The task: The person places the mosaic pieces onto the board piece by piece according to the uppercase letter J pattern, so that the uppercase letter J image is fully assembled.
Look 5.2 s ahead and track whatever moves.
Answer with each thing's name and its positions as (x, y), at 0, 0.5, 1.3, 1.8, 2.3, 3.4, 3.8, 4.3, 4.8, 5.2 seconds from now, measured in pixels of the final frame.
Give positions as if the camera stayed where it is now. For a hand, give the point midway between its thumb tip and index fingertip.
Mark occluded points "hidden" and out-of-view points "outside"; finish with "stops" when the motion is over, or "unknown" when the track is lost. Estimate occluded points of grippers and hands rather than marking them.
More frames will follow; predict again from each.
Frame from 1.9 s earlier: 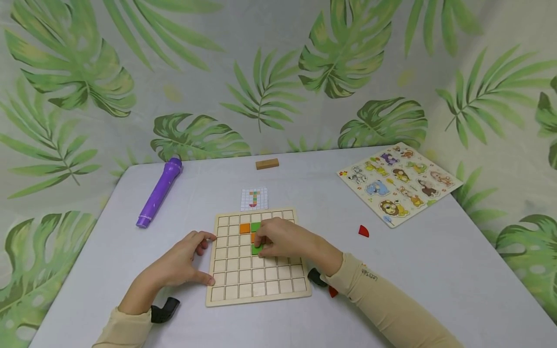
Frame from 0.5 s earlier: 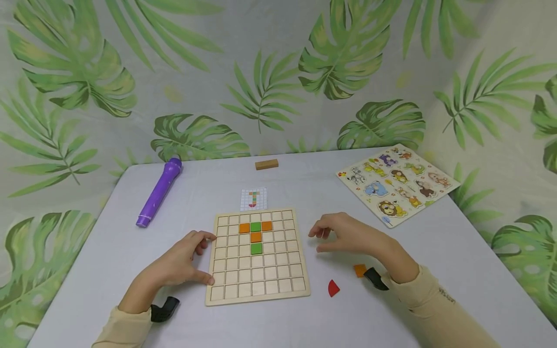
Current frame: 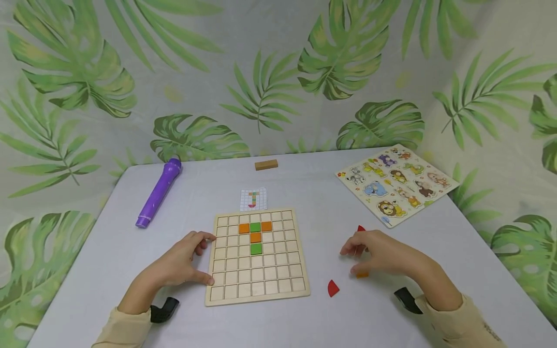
orange square mosaic tile: (360, 273) (361, 271) (361, 272) (360, 271) (357, 270) (319, 263) (305, 260) (287, 259) (268, 260) (261, 261)
right hand: (348, 263) (361, 274) (363, 272) (362, 272) (358, 271) (324, 265) (310, 261) (292, 260) (274, 260) (267, 262)

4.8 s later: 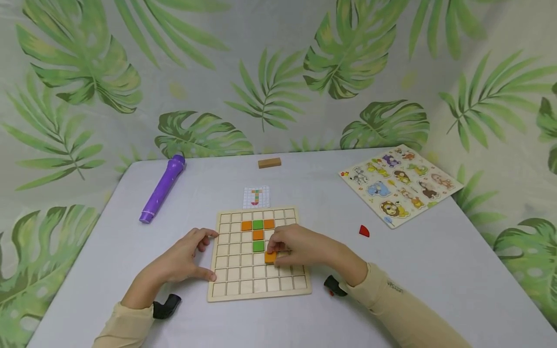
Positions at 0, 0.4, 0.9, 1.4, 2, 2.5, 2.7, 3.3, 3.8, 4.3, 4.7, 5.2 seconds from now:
orange square mosaic tile: (271, 258) (263, 259) (261, 259) stops
right hand: (276, 258) (269, 260) (266, 261) (266, 261) (265, 261) (265, 262) (265, 262) (264, 262) (283, 261) (324, 272) (331, 283) (333, 282)

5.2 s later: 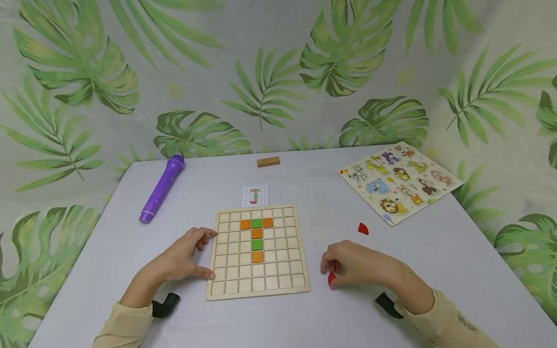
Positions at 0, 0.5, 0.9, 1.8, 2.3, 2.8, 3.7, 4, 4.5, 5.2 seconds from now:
red quarter-circle mosaic tile: (332, 279) (331, 270) (331, 269) (328, 267) (320, 263) (297, 263) (263, 267) (260, 268) stops
right hand: (331, 280) (329, 271) (330, 272) (330, 269) (324, 265) (302, 265) (265, 268) stops

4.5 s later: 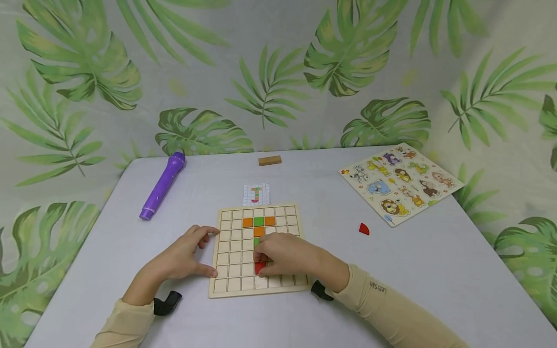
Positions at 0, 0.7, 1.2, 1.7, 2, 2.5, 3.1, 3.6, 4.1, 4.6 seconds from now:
red quarter-circle mosaic tile: (364, 229) (364, 229) (364, 229) (364, 229) (364, 229) (364, 228) (354, 227) (352, 227) (350, 226) (338, 227)
right hand: (263, 269) (264, 268) (269, 262) (334, 229) (363, 224) (364, 230) (355, 228) (354, 228) (350, 227) (340, 229)

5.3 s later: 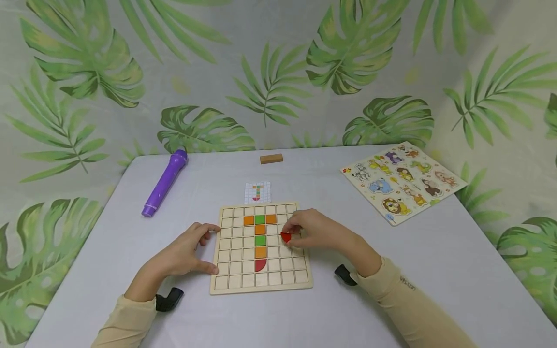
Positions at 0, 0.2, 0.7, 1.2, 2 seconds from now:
red quarter-circle mosaic tile: (285, 237) (271, 245) (248, 261) (249, 265) hidden
right hand: (290, 239) (275, 246) (252, 263) (250, 268) unknown

